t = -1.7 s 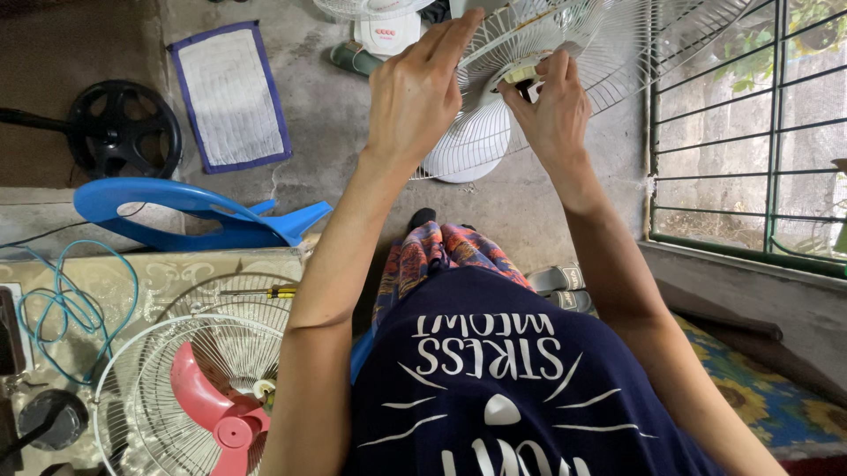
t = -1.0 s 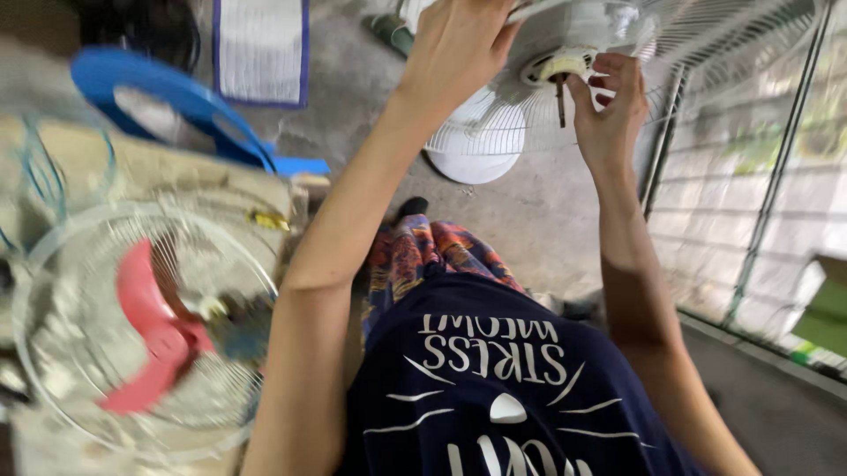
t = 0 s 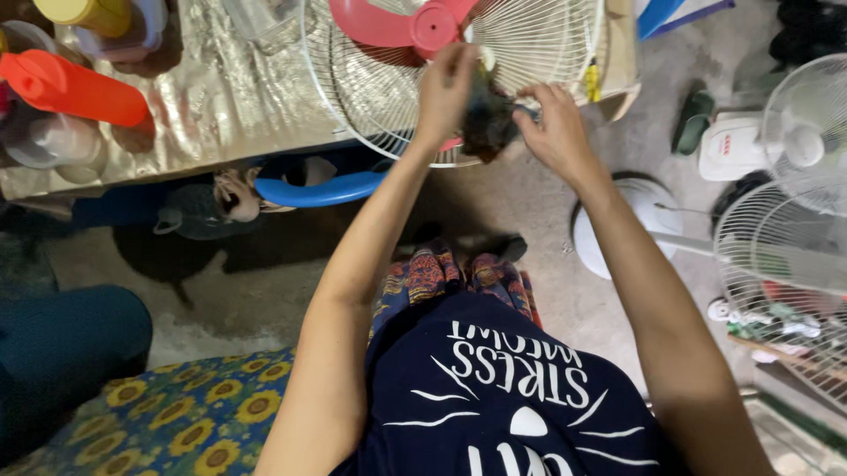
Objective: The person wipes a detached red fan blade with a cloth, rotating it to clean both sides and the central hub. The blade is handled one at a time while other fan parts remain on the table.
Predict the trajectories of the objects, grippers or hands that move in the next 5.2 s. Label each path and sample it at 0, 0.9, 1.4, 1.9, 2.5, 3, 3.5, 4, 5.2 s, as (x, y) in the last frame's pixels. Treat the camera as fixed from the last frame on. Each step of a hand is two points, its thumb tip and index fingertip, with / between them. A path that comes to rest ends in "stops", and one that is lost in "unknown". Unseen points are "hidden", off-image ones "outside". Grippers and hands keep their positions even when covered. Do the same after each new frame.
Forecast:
red three-bladed fan blade: (434, 28) (380, 71) (384, 85) (405, 109) (455, 100) (480, 82) (554, 89) (572, 91) (619, 91)
dirty blue-green patterned cloth: (487, 119) (475, 107) (564, 102) (435, 103) (494, 105) (525, 101) (625, 116) (634, 129) (659, 163)
left hand: (472, 53)/(472, 49) (369, 66)/(372, 73) (373, 97)/(390, 95) (383, 105)/(419, 86) (416, 91)/(463, 81) (448, 76)/(495, 58) (531, 79)/(557, 65) (548, 71)/(593, 65) (546, 55)/(575, 21)
right hand: (522, 114)/(523, 93) (513, 91)/(497, 83) (658, 52)/(623, 28) (457, 136)/(456, 87) (503, 142)/(489, 99) (530, 140)/(531, 86) (611, 160)/(599, 99) (603, 167)/(643, 99) (633, 192)/(647, 135)

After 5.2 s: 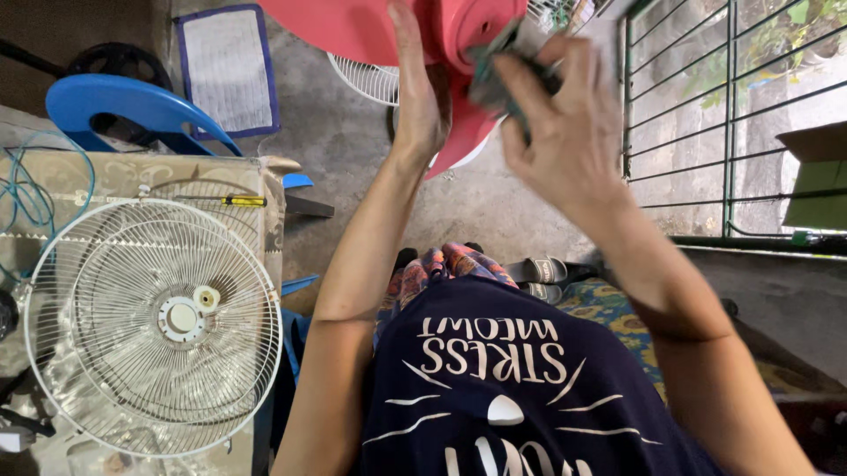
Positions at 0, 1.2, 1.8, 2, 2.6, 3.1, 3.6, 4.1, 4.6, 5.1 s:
red three-bladed fan blade: (470, 29) (457, 27) (460, 15) (473, 35) (443, 54) (430, 62) (434, 63) (441, 53) (429, 51) (435, 65)
dirty blue-green patterned cloth: (510, 77) (495, 65) (486, 105) (572, 39) (494, 65) (495, 46) (486, 68) (532, 74) (507, 95) (528, 92)
left hand: (393, 21)/outside (398, 23)/(458, 16) (401, 36)/(463, 8) (406, 54)/(480, 38) (440, 90)/(470, 76) (491, 102)/(474, 55) (482, 95)/(463, 44) (437, 72)/(436, 46) (417, 57)/(420, 38) (424, 77)/(431, 58)
right hand: (519, 115)/(504, 58) (513, 117)/(494, 54) (512, 120)/(482, 56) (559, 72)/(542, 1) (503, 112)/(477, 68) (520, 81)/(498, 44) (508, 110)/(476, 63) (535, 103)/(530, 49) (507, 102)/(508, 52) (517, 88)/(518, 47)

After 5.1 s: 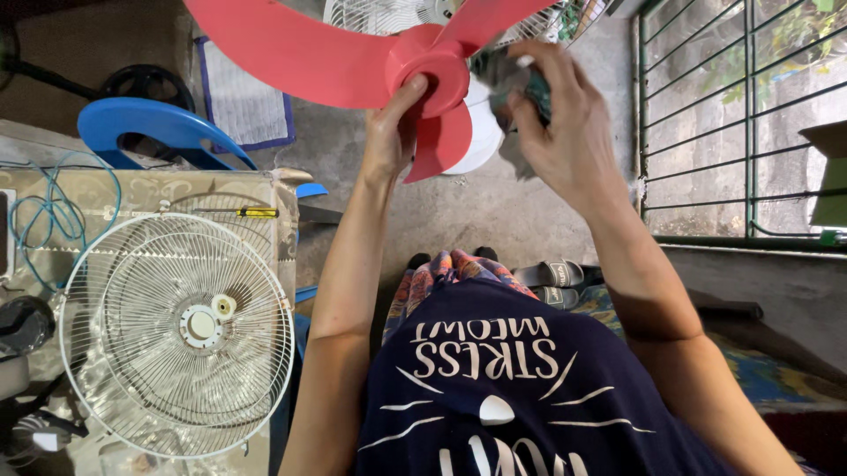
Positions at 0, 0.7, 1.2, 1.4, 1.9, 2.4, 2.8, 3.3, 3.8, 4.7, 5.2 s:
red three-bladed fan blade: (429, 71) (435, 76) (424, 76) (427, 82) (447, 108) (459, 110) (440, 92) (411, 61) (412, 63) (484, 46) (579, 24)
dirty blue-green patterned cloth: (516, 95) (481, 67) (551, 106) (528, 115) (483, 74) (498, 81) (560, 104) (516, 104) (436, 82) (545, 121) (559, 52)
left hand: (419, 84)/(426, 64) (430, 83)/(428, 57) (438, 96)/(428, 56) (441, 117)/(433, 91) (458, 136)/(463, 132) (473, 135)/(476, 129) (448, 111)/(441, 81) (405, 75)/(414, 58) (365, 66)/(439, 46) (512, 72)/(475, 20) (550, 72)/(555, 6)
right hand: (506, 91)/(504, 51) (491, 76)/(497, 41) (556, 103)/(553, 61) (549, 105)/(553, 59) (488, 63)/(490, 41) (494, 41)/(505, 14) (570, 72)/(573, 38) (521, 99)/(512, 59) (448, 126)/(423, 94) (551, 118)/(550, 89) (578, 84)/(583, 45)

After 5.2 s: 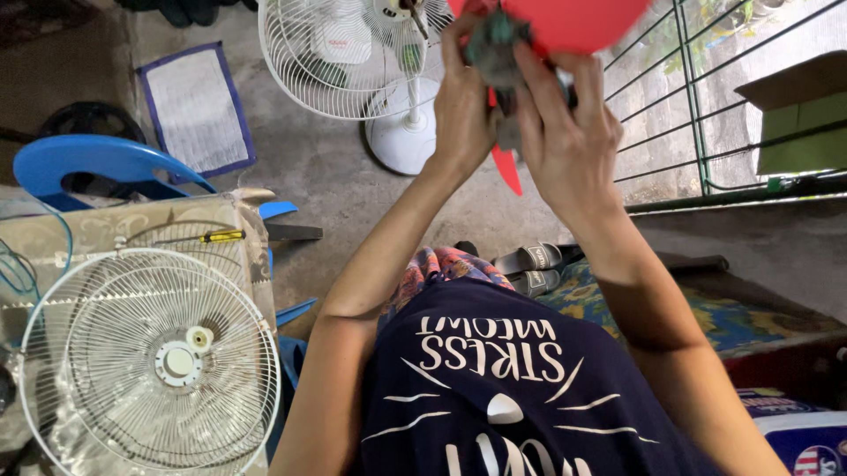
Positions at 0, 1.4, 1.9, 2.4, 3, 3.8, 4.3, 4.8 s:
red three-bladed fan blade: (523, 33) (465, 40) (466, 47) (478, 51) (478, 56) (464, 61) (460, 58) (449, 55)
dirty blue-green patterned cloth: (503, 63) (496, 87) (493, 94) (505, 98) (518, 96) (528, 80) (515, 82) (482, 139)
left hand: (502, 80)/(497, 18) (481, 58)/(459, 14) (456, 56)/(447, 32) (464, 66)/(456, 41) (468, 70)/(461, 56) (446, 70)/(445, 57) (446, 72)/(447, 59) (422, 66)/(425, 60)
right hand: (527, 93)/(525, 55) (492, 127)/(476, 96) (512, 134)/(500, 106) (510, 125)/(495, 110) (513, 118)/(506, 94) (535, 115)/(529, 81) (528, 106)/(513, 82) (495, 159)/(480, 130)

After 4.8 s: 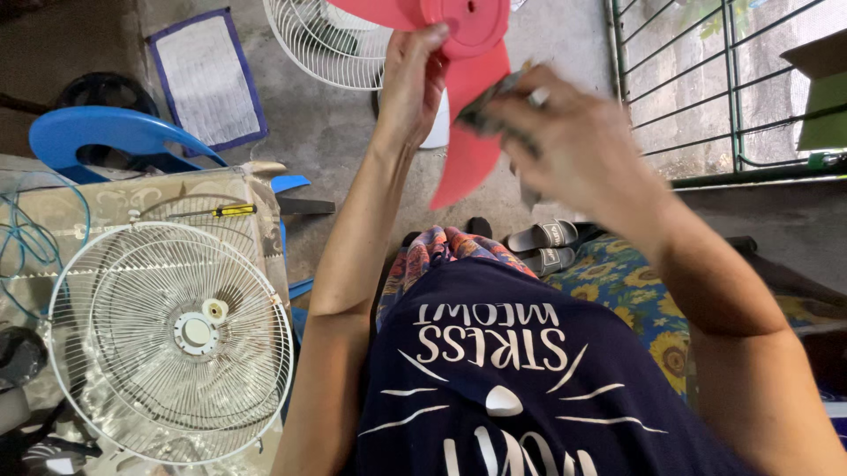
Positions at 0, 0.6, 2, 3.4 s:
red three-bladed fan blade: (466, 16) (466, 51) (458, 62) (435, 50)
dirty blue-green patterned cloth: (500, 108) (483, 20) (521, 5) outside
left hand: (436, 28)/(440, 22) (427, 32)/(450, 3) (457, 85)/(451, 54) (431, 62)/(428, 28)
right hand: (513, 130)/(498, 98) (501, 55)/(484, 13) (544, 18)/outside (508, 43)/(506, 1)

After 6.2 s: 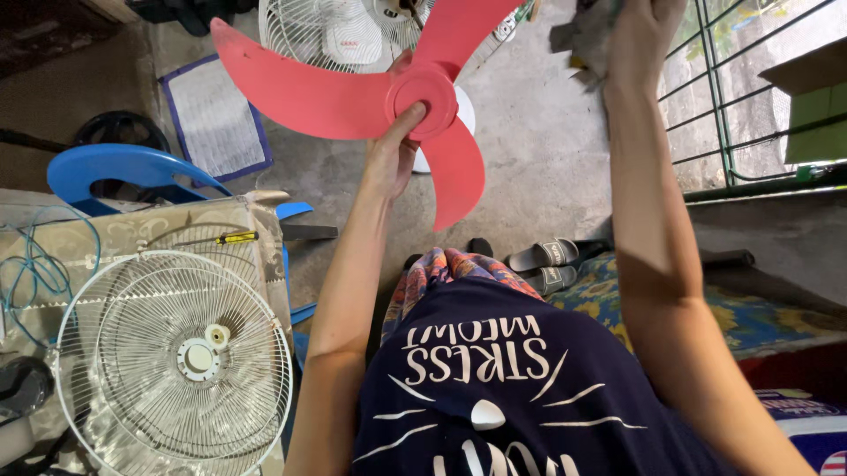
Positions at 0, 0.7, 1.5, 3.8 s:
red three-bladed fan blade: (422, 102) (447, 104) (445, 128) (435, 126)
dirty blue-green patterned cloth: (588, 40) (509, 80) (472, 48) (450, 49)
left hand: (417, 109)/(404, 65) (427, 129)/(418, 118) (446, 79)/(436, 65) (429, 75)/(425, 74)
right hand: outside (518, 14)/(515, 2) (476, 64)/(486, 31) (463, 50)/(465, 16)

